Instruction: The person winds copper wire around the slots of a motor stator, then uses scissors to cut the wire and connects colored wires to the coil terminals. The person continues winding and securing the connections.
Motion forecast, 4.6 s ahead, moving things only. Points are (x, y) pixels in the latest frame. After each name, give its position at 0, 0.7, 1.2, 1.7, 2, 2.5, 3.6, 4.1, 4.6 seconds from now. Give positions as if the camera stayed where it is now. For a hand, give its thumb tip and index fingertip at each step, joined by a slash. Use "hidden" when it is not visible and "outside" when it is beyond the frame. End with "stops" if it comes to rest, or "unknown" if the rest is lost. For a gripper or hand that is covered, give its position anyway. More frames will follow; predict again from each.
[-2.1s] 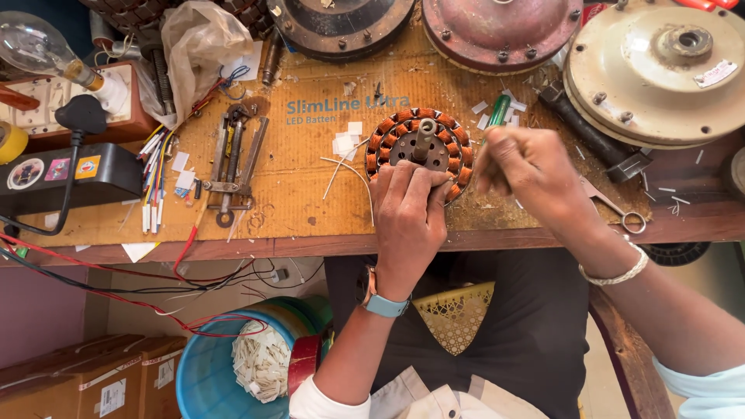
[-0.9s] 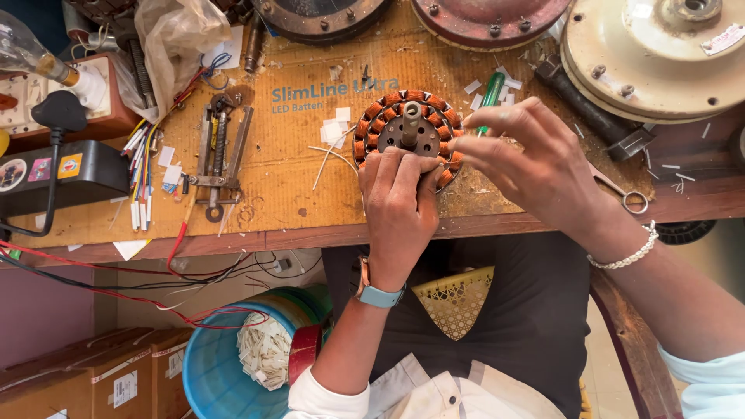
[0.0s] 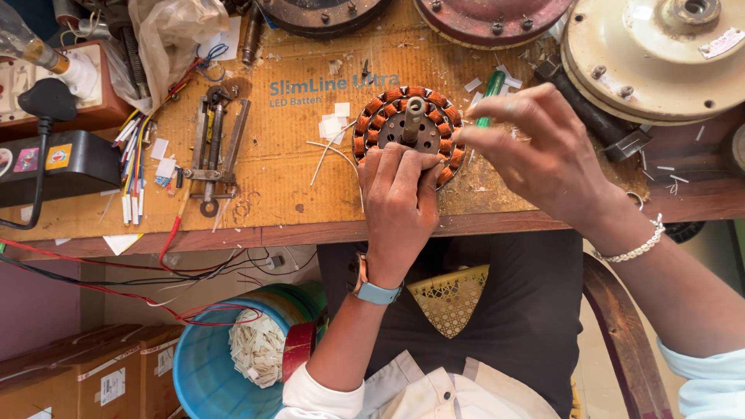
steel scissors: (629, 198) (629, 198) (629, 198) (629, 198) (629, 198) (629, 198) (593, 178) (597, 168) (609, 252)
left hand: (436, 165)/(433, 162) (436, 166)/(432, 162) (443, 167)/(440, 164) (447, 161)/(432, 142) (438, 128)/(390, 114) (445, 95)/(417, 86) (382, 148)/(368, 140) (401, 188)/(391, 178) (382, 205)/(388, 197)
right hand: (471, 146)/(459, 135) (467, 164)/(454, 157) (470, 160)/(476, 154) (695, 146)/(689, 160) (692, 171)/(685, 180) (696, 174)/(691, 176) (599, 202)/(608, 171) (610, 174)/(617, 151) (664, 249)/(657, 240)

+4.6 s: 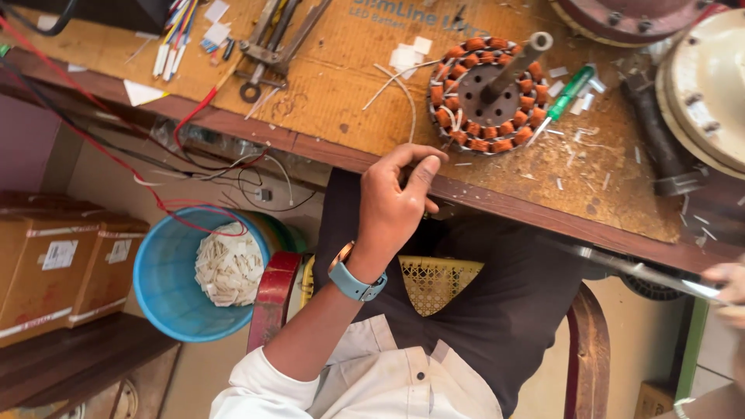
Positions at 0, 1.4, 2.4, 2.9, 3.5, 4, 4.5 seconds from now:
steel scissors: (663, 279) (541, 291) (428, 194) (504, 197) (588, 209) (457, 164) (442, 170)
left hand: (438, 159)/(444, 154) (410, 185)/(414, 189) (400, 187)/(396, 191) (423, 218)/(438, 197) (422, 178)/(417, 173) (418, 184)/(423, 197) (412, 183)/(417, 196)
right hand: (702, 295)/(689, 285) (526, 290)/(524, 280) (438, 193)/(427, 172) (492, 202)/(490, 186) (575, 205)/(578, 195) (463, 176)/(457, 160) (446, 182)/(436, 164)

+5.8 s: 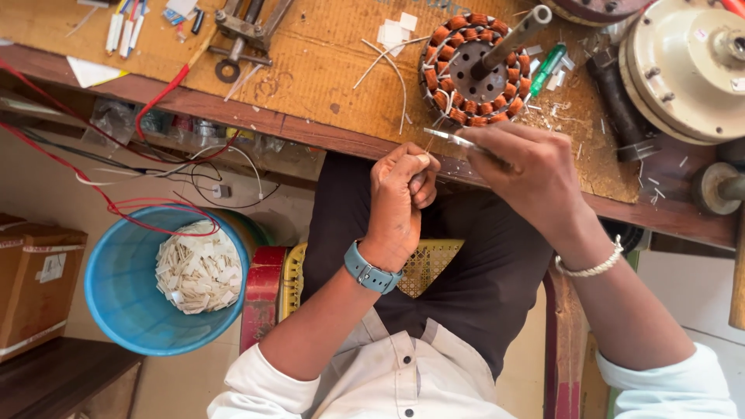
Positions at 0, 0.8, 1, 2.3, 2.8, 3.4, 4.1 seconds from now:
steel scissors: (456, 140) (616, 123) (595, 108) hidden (575, 100) stops
left hand: (422, 159)/(426, 172) (434, 161)/(440, 173) (437, 164)/(444, 176) (133, 47)/(113, 29) outside outside outside
right hand: (469, 152)/(459, 137) (600, 131)/(624, 105) (588, 113)/(620, 83) unknown

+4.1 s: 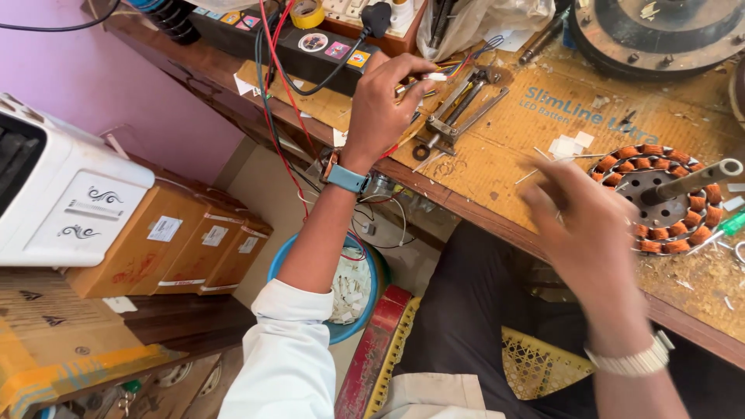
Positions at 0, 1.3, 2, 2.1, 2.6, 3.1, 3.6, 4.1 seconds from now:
colored lead wires (yellow, blue, red): (435, 77) (537, 174) (479, 293) (481, 306) (505, 294) (513, 313) (493, 314) (495, 314)
left hand: (432, 84)/(430, 70) (433, 36)/(442, 33) (473, 271)/(478, 270) (478, 278)/(481, 278) (496, 294)/(497, 290) (475, 298)/(478, 296) (467, 291)/(471, 281) (484, 297)/(483, 294)
right hand: (527, 198)/(532, 167) (507, 247)/(519, 207) (477, 351)/(476, 310) (492, 339)/(495, 303) (501, 304)/(501, 298) (526, 301)/(519, 297) (500, 303)/(500, 304) (504, 307)/(508, 311)

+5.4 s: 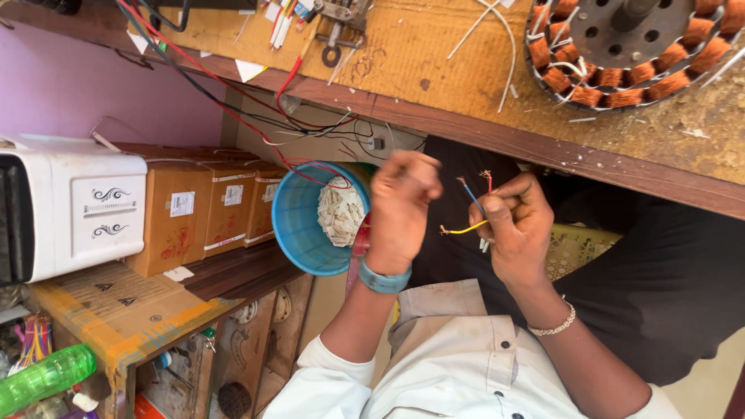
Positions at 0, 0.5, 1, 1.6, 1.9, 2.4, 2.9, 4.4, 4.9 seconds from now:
colored lead wires (yellow, blue, red): (477, 209) (473, 215) (468, 216) (461, 214) (464, 214) (465, 219) (467, 216) (479, 204) (496, 203)
left hand: (422, 168)/(425, 164) (475, 193)/(481, 183) (422, 161)/(425, 155) (454, 188)/(457, 182) (419, 157)/(417, 151) (458, 193)/(462, 188) (415, 167)/(423, 159) (454, 200)/(462, 198) (368, 159)/(378, 157)
right hand: (491, 194)/(499, 197) (483, 199)/(488, 203) (481, 200)/(486, 205) (474, 203)/(481, 205) (479, 202)/(486, 208) (472, 202)/(471, 208) (475, 200)/(477, 208) (488, 191)/(495, 191) (518, 184)/(528, 172)

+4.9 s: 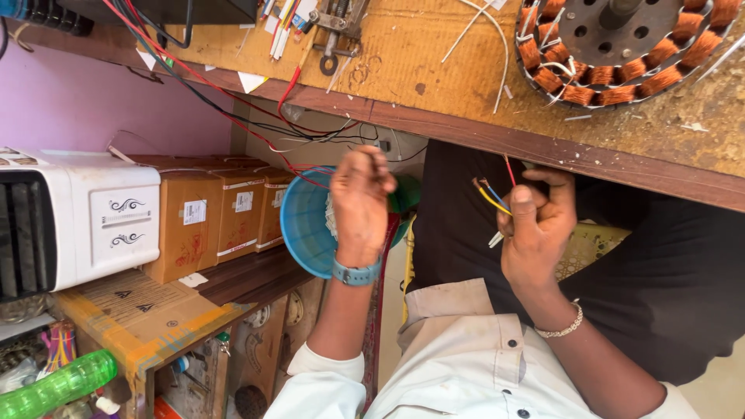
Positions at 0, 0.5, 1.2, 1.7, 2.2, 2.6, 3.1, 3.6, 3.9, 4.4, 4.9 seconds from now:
copper-wound motor stator: (615, 29) (615, 29) (615, 29) (615, 29) (615, 29) (615, 29) (615, 29) (615, 29) (615, 29) (655, 2) outside
colored lead wires (yellow, blue, red): (498, 200) (490, 199) (439, 210) (414, 242) (452, 247) (435, 271) (448, 299) (498, 284) (566, 215) (570, 201) (599, 207)
red lead wire with white sleeve: hidden hidden hidden (449, 229) (682, 137) outside outside (736, 44) outside outside hidden
left hand: (369, 158)/(379, 155) (470, 199)/(466, 194) (372, 174)/(384, 175) (379, 244)/(417, 220) (429, 230)/(439, 226) (441, 254)/(448, 252) (470, 279)/(471, 274) (542, 245)/(561, 239) (683, 115)/(705, 66) (706, 67)/(715, 42) (732, 72)/(741, 27)
right hand: (520, 181)/(530, 168) (508, 184)/(518, 166) (487, 194)/(484, 187) (436, 257)/(440, 249) (592, 119)/(621, 97) outside outside outside outside outside outside

